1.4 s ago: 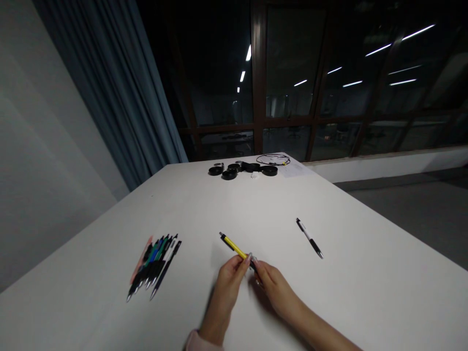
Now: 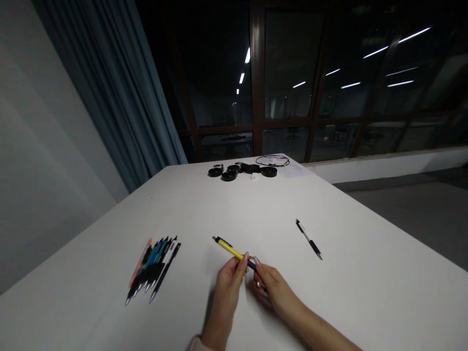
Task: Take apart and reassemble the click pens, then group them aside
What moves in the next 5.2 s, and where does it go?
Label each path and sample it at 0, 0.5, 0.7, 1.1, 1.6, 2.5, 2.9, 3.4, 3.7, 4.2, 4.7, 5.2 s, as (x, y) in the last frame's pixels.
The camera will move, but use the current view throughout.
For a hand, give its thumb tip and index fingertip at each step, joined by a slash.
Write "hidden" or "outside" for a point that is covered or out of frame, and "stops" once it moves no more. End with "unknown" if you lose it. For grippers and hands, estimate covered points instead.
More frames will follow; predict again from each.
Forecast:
left hand: (251, 255)/(253, 265) (248, 257)/(251, 264) (248, 256)/(249, 265) (243, 254)/(249, 253) (248, 257)/(250, 265) (248, 257)/(251, 264) (248, 255)/(250, 259) (248, 257)/(253, 254) (247, 256)/(249, 264) (248, 255)/(245, 266) stops
right hand: (256, 258)/(256, 282) (253, 269)/(255, 284) (252, 271)/(255, 284) (254, 265)/(260, 289) (255, 276)/(257, 295) (249, 277)/(257, 295) (249, 277)/(260, 287) (255, 261)/(259, 283) (251, 268)/(258, 285) (250, 270)/(255, 287) (253, 266)/(251, 283) (252, 265)/(251, 283)

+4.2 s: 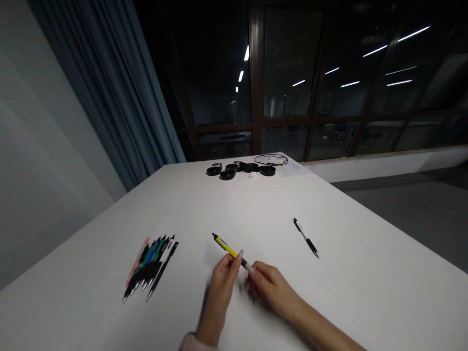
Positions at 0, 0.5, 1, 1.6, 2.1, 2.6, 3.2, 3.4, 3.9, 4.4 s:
yellow and black click pen: (232, 253) (232, 253) (232, 253) (233, 249) (230, 252) (228, 252) (214, 249) (196, 248) (219, 251) (232, 260)
thin ink refill: hidden hidden hidden hidden hidden hidden (241, 260) (237, 257) (248, 256) (251, 253)
left hand: (244, 254)/(241, 265) (242, 253)/(240, 265) (242, 254)/(240, 266) (242, 254)/(244, 258) (240, 253)/(241, 259) (239, 252)/(240, 261) (222, 247)/(226, 249) (206, 245)/(210, 249) (227, 249)/(227, 250) (238, 257)/(236, 268)
right hand: (246, 268)/(251, 285) (248, 265)/(247, 281) (248, 264)/(247, 282) (252, 259)/(250, 284) (247, 268)/(249, 281) (247, 268)/(252, 273) (247, 265)/(252, 274) (248, 263)/(254, 271) (262, 262)/(262, 268) (265, 262)/(263, 264)

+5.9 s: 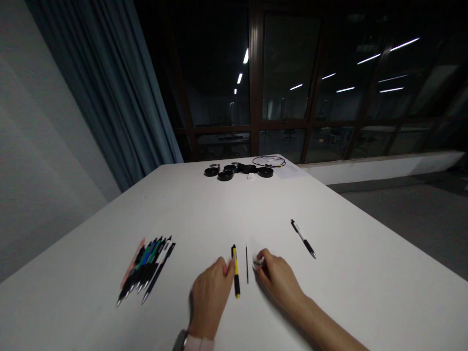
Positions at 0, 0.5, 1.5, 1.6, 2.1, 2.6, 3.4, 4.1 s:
yellow and black click pen: (236, 271) (236, 271) (236, 271) (236, 271) (236, 271) (236, 271) (236, 270) (227, 263)
left hand: (232, 262)/(226, 278) (219, 263)/(217, 277) (222, 263)/(219, 278) (223, 263)/(219, 278) (222, 264)/(218, 279) (222, 263)/(219, 278) (234, 267)/(230, 281) (229, 265)/(227, 277)
right hand: (260, 268)/(256, 263) (262, 263)/(258, 263) (266, 266)/(257, 258) (267, 269)/(257, 259) (262, 262)/(257, 257) (261, 264)/(257, 251) (259, 261)/(252, 248) (247, 275)/(236, 259)

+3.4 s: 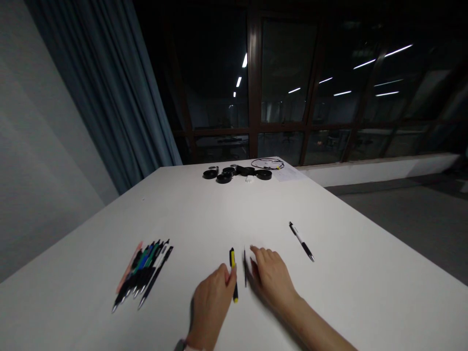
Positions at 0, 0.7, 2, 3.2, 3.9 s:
yellow and black click pen: (234, 273) (225, 266) (197, 252) (227, 270) (225, 267)
thin ink refill: (245, 267) (242, 263) (228, 272) hidden (256, 260)
left hand: (232, 270)/(228, 284) (227, 268)/(225, 280) (200, 249)/(207, 254) (234, 254)/(236, 270) (234, 253)/(236, 271)
right hand: (257, 264)/(250, 251) (245, 278)/(234, 261) (245, 289)/(231, 277) (252, 256)/(249, 256) (256, 252)/(255, 248)

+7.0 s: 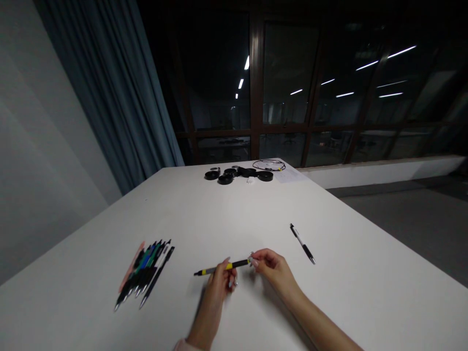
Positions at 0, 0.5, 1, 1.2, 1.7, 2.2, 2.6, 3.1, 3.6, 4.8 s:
silver pen tip cone: (251, 261) (253, 262) (254, 266) (254, 267) (256, 265) (254, 264) (252, 266) (256, 270) (256, 272) hidden
right hand: (251, 261)/(251, 259) (251, 262)/(249, 262) (252, 257)/(254, 274) (252, 256)/(256, 277) (256, 252)/(257, 275) (253, 257)/(256, 272) (250, 263)/(253, 269) (252, 259)/(256, 284) (252, 259)/(259, 276) (252, 264)/(255, 276)

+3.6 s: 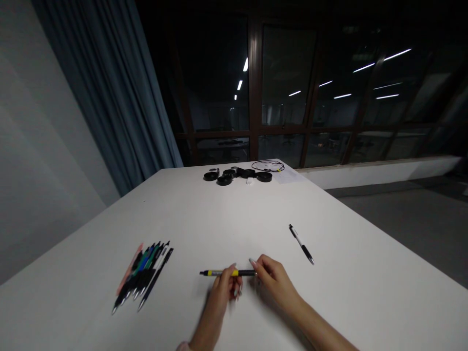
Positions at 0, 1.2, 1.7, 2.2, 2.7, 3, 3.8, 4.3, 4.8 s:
yellow and black click pen: (228, 273) (226, 272) (227, 273) (227, 273) (227, 272) (227, 273) (225, 273) (231, 272) (273, 234)
left hand: (237, 262)/(238, 281) (236, 259)/(235, 278) (236, 260)/(235, 278) (237, 261)/(235, 279) (236, 258)/(235, 277) (236, 260)/(238, 280) (233, 260)/(233, 286) stops
right hand: (251, 261)/(258, 277) (252, 266)/(254, 278) (253, 265)/(256, 280) (251, 267)/(255, 282) (253, 264)/(257, 280) (253, 264)/(257, 282) (249, 284)/(249, 289) (247, 288)/(247, 284) (281, 245)/(281, 249)

